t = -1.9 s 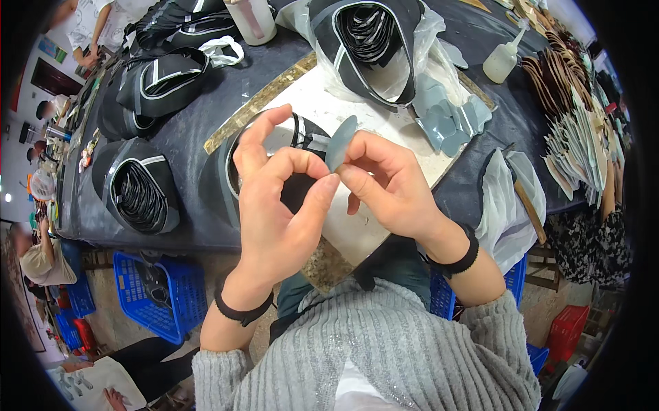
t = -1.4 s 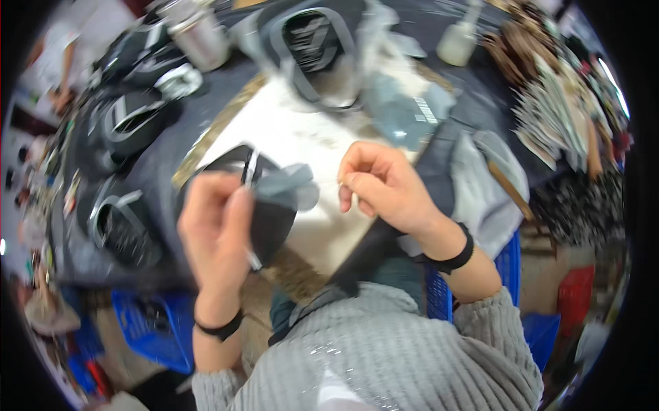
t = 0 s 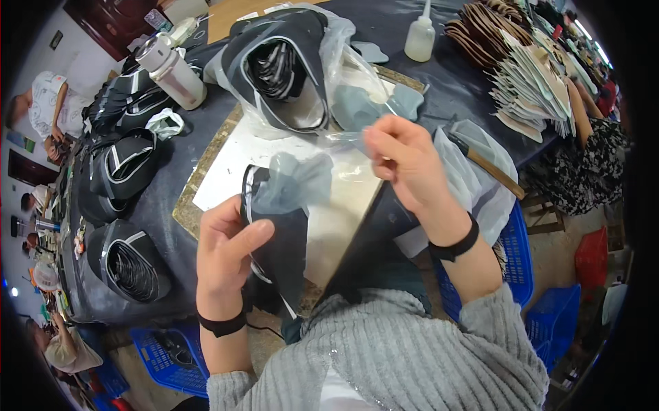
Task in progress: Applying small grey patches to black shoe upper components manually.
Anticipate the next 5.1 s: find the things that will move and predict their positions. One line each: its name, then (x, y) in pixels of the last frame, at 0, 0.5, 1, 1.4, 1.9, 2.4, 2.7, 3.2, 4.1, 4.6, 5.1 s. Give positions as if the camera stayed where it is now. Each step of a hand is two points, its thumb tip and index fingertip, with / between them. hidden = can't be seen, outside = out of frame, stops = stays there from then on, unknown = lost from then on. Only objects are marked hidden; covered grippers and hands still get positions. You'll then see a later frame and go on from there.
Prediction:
black shoe upper: (276, 241) (240, 234) (277, 256) (272, 250) (265, 246) (255, 251) (254, 249) (263, 249) (266, 235) (264, 240) (269, 234)
small grey patch: (293, 183) (204, 196) (315, 212) (311, 203) (311, 181) (294, 193) (285, 206) (272, 221) (286, 252) (276, 256) (297, 267)
left hand: (272, 223)/(276, 203) (194, 233)/(194, 196) (295, 246)/(298, 224) (277, 237)/(276, 218) (289, 213)/(284, 184) (278, 248)/(276, 206) (252, 253)/(266, 212) (228, 244)/(257, 235) (256, 272)/(260, 260) (277, 262)/(269, 238) (284, 259)/(224, 205)
right hand: (370, 137)/(372, 144) (488, 199)/(490, 198) (526, 184)/(530, 180) (366, 187)/(361, 186) (333, 161)/(319, 168) (314, 178)/(307, 185) (307, 187)/(304, 193) (290, 202)/(290, 207) (313, 223)/(308, 211) (299, 273)/(293, 200) (302, 244)/(293, 205)

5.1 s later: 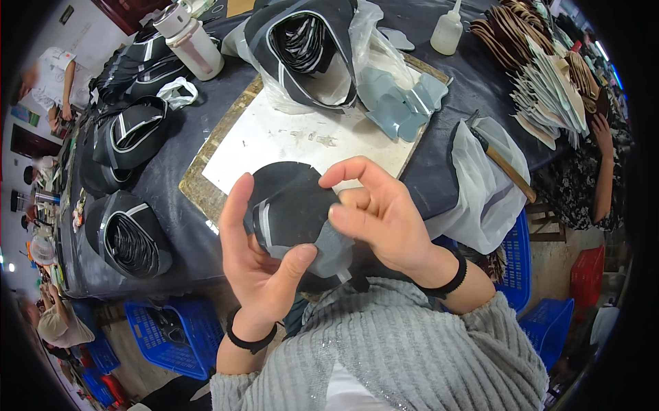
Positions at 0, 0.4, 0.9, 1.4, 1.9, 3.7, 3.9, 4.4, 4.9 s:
black shoe upper: (293, 211) (279, 214) (291, 202) (305, 205) (298, 196) (297, 200) (298, 199) (97, 154) (149, 295)
small grey patch: (321, 250) (292, 219) (304, 219) (326, 200) (323, 218) (316, 223) (320, 221) hidden hidden
left hand: (308, 240)/(244, 176) (264, 216)/(217, 173) (278, 215)/(238, 163) (316, 219)/(314, 205) (315, 210)/(325, 203) (292, 207)/(310, 199) (288, 198)/(313, 204) (192, 236)/(237, 186) (103, 290)/(102, 278)
right hand: (330, 224)/(322, 182) (329, 229)/(330, 235) (346, 225)/(354, 211) (354, 178)/(326, 173) (340, 199)/(322, 195) (335, 231)/(312, 209) (332, 199)/(311, 198) unknown

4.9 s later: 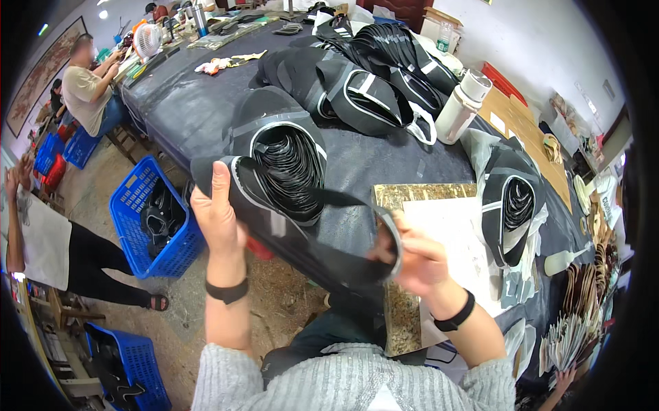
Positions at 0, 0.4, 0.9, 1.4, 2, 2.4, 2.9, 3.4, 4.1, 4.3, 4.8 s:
black shoe upper: (293, 236) (288, 168) (257, 147) (308, 161) stops
black shoe upper: (512, 203) (512, 203) (512, 203) (512, 203) (485, 196) (476, 250) (471, 246) (481, 262) (487, 255) (492, 257) (493, 261)
small grey patch: hidden hidden hidden hidden (538, 279) (505, 280) (499, 296) (504, 288) (499, 293) (502, 290) (501, 284)
left hand: (228, 165)/(238, 155) (246, 140)/(242, 125) (230, 121)/(224, 109) (436, 203)/(447, 173) (488, 249)/(486, 240) (494, 285)/(491, 288) (483, 278)/(480, 265) (485, 282)/(495, 271) (480, 291)/(492, 279) (493, 283)/(496, 276) (494, 266)/(490, 269)
right hand: (410, 240)/(383, 217) (338, 198)/(357, 184) (294, 168)/(299, 156) (528, 281)/(534, 273) (535, 285)/(535, 283) (489, 301)/(502, 293) (498, 298)/(499, 291) (508, 289)/(501, 287) (499, 293)/(494, 296) (501, 291)/(496, 295) (514, 291)/(503, 306)

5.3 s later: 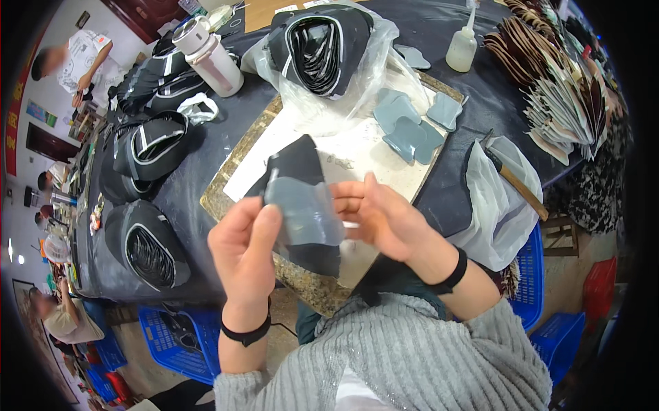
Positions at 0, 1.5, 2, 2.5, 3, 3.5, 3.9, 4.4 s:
black shoe upper: (297, 200) (281, 200) (296, 212) (309, 214) (317, 211) (313, 212) (306, 211) (304, 212)
small grey patch: (304, 213) (313, 178) (277, 209) (298, 201) (361, 247) (378, 269) (333, 233) (327, 240)
left hand: (273, 206)/(284, 206) (315, 223)/(319, 213) (242, 228)/(246, 195) (275, 236)/(273, 197) (346, 267)/(358, 240) (368, 285)/(375, 264) (326, 265)/(326, 234) (308, 253)/(318, 230)
right hand: (346, 185)/(335, 192) (338, 208)/(331, 196) (437, 136)/(431, 145) (495, 218)/(496, 211) (519, 238)/(520, 235) (374, 262)/(382, 252) (409, 177)/(400, 186) (364, 231)/(366, 229)

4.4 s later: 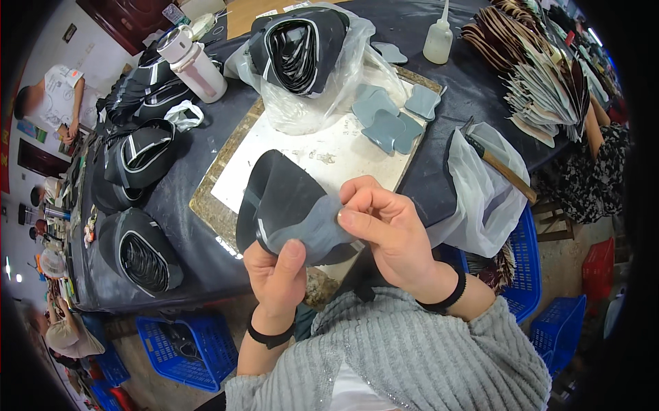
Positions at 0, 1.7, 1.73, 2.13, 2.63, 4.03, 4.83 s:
black shoe upper: (288, 206) (290, 204) (290, 204) (304, 213) (298, 209) (152, 263) (142, 255)
small grey patch: (312, 231) (292, 216) (293, 215) (312, 225) (306, 230) (153, 250) hidden
left hand: (294, 245)/(303, 222) (227, 207)/(260, 182) (228, 205)/(262, 182) (240, 201)/(278, 181) (319, 233)/(314, 201) (150, 312)/(161, 243) (120, 269)/(115, 274)
right hand: (347, 220)/(349, 218) (333, 228)/(336, 223) (335, 229)/(338, 225) (355, 203)/(334, 191) (335, 207)/(313, 220) (139, 319)/(112, 245) (151, 244)/(147, 232)

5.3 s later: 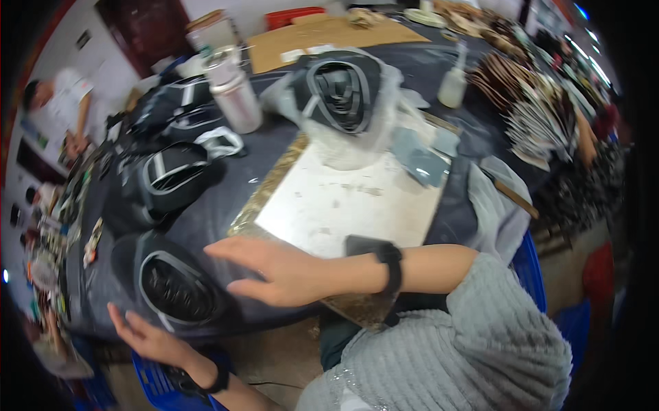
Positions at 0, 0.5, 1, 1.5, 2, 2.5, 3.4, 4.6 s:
nested stack of black shoe uppers: (338, 92) (338, 92) (345, 93) (329, 186) (330, 157) stops
small grey patch: hidden hidden hidden hidden (427, 169) (403, 183) (402, 223) (392, 232)
small grey patch: hidden hidden hidden hidden (421, 171) (403, 192) (416, 244) (415, 205)
left hand: (125, 315)/(112, 306) (370, 127)/(349, 95) (361, 136)/(353, 110) (369, 260)/(357, 221) (340, 210)/(346, 186) (358, 241)/(346, 221) (389, 239)/(384, 218) (378, 250)/(376, 239)
right hand: (236, 287)/(214, 252) (453, 165)/(441, 151) (371, 60)/(368, 62) (354, 156)/(347, 146) (452, 125)/(446, 119) (410, 171)/(418, 169) (428, 219)/(421, 201) (396, 246)/(386, 230)

